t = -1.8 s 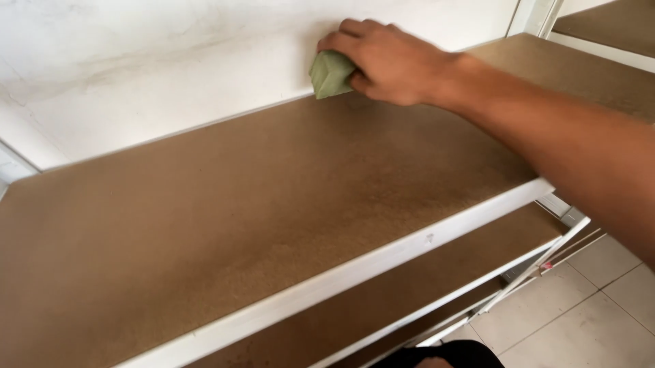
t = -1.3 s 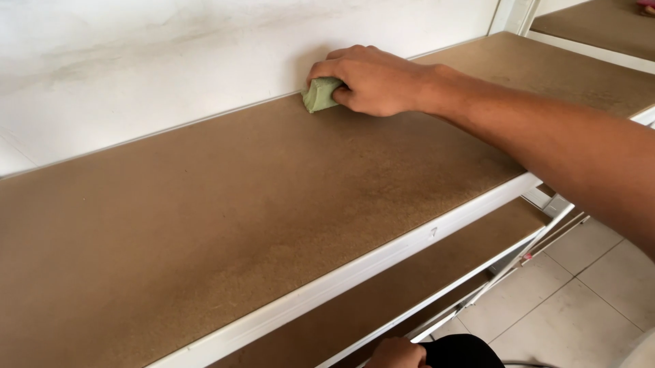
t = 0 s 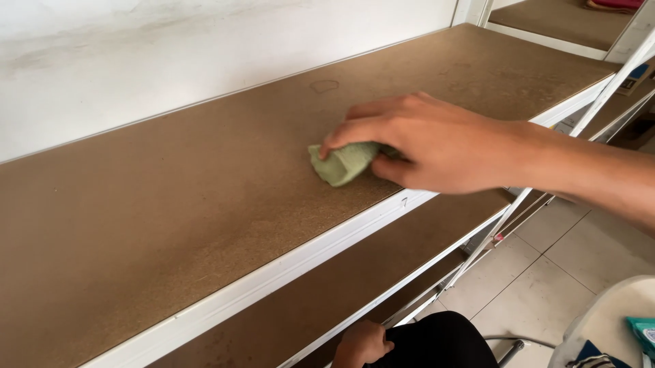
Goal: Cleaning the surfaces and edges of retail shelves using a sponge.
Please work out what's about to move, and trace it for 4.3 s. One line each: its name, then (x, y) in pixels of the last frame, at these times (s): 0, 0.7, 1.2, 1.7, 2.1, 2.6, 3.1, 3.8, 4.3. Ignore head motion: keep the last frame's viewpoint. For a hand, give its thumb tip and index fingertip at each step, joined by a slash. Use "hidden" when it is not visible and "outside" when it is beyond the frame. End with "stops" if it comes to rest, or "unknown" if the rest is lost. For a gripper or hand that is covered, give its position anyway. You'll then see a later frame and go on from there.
green sponge: (344, 163) (399, 152) (294, 57) (332, 82) (398, 129) (419, 121) (325, 74) (279, 94) (375, 172)
right hand: (372, 162)/(327, 150) (418, 154)/(369, 135) (317, 63)/(287, 29) (358, 87)/(322, 66) (433, 131)/(382, 111) (457, 124)/(409, 93) (350, 89)/(311, 47) (300, 100)/(267, 82) (399, 177)/(348, 156)

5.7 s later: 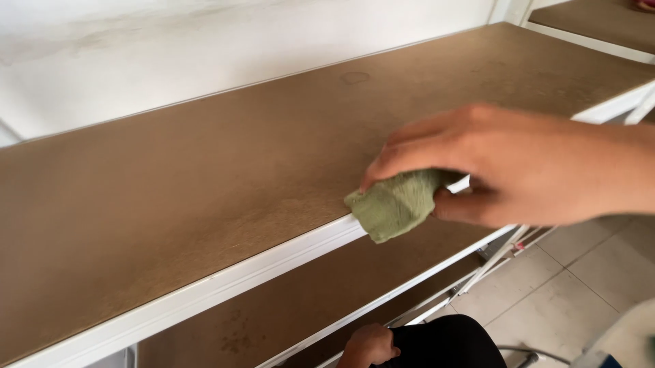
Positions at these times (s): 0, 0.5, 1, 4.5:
green sponge: (395, 203) (351, 39) (379, 68) (531, 123)
left hand: (398, 354)/(384, 353) (396, 357)/(389, 352) (397, 358)/(387, 354) (528, 328)/(517, 311)
right hand: (425, 210)/(358, 182) (378, 50)/(349, 17) (402, 75)/(369, 54) (571, 142)/(517, 104)

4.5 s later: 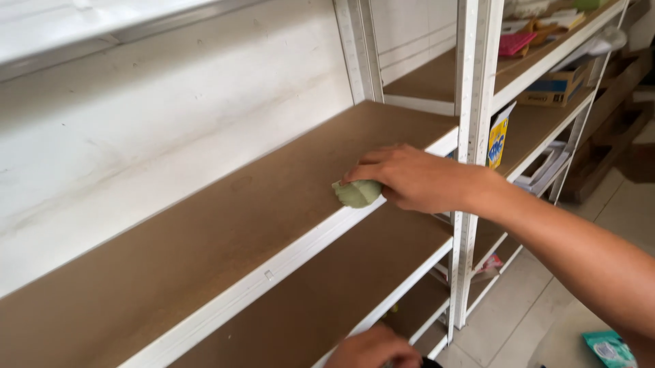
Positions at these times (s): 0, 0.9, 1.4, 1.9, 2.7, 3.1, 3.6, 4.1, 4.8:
green sponge: (357, 192) (290, 121) (306, 129) (327, 132) (365, 131) (356, 118) (321, 116) (336, 111) (339, 101)
left hand: (407, 355)/(403, 342) (282, 138)/(271, 110) (303, 131)/(298, 115) (322, 140)/(320, 128) (365, 135)/(358, 119) (355, 119)/(347, 104) (322, 117)/(312, 109) (334, 111)/(327, 103) (342, 103)/(333, 94)
right hand: (391, 197)/(341, 183) (493, 356)/(480, 341) (368, 236)/(367, 200) (372, 236)/(366, 202) (378, 237)/(382, 189) stops

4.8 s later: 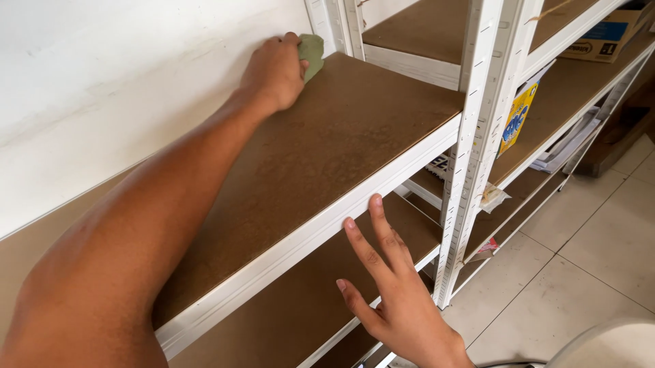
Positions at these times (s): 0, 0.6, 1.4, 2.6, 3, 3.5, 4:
green sponge: (310, 55) (354, 45) (424, 69) (376, 89) (426, 130) (282, 70) (424, 123)
left hand: (313, 60)/(302, 44) (350, 53)/(345, 43) (416, 74)/(420, 56) (363, 99)/(374, 76) (403, 128)/(420, 95) (278, 77)/(279, 53) (401, 125)/(409, 86)

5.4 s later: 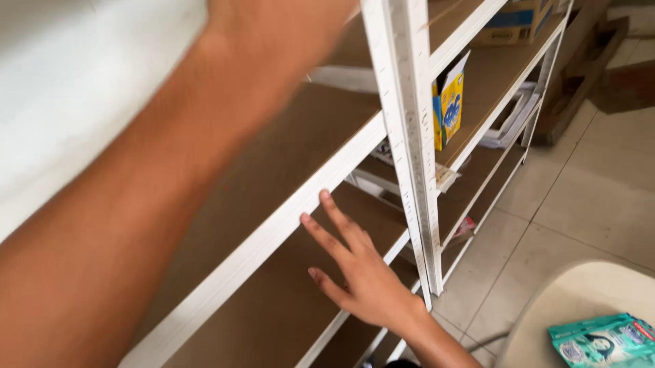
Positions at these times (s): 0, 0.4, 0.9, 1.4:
left hand: (381, 31)/outside outside outside (422, 50)/(427, 11)
right hand: (311, 273)/(303, 215) (317, 266)/(309, 207) (321, 272)/(313, 210) (375, 225)/(376, 192)

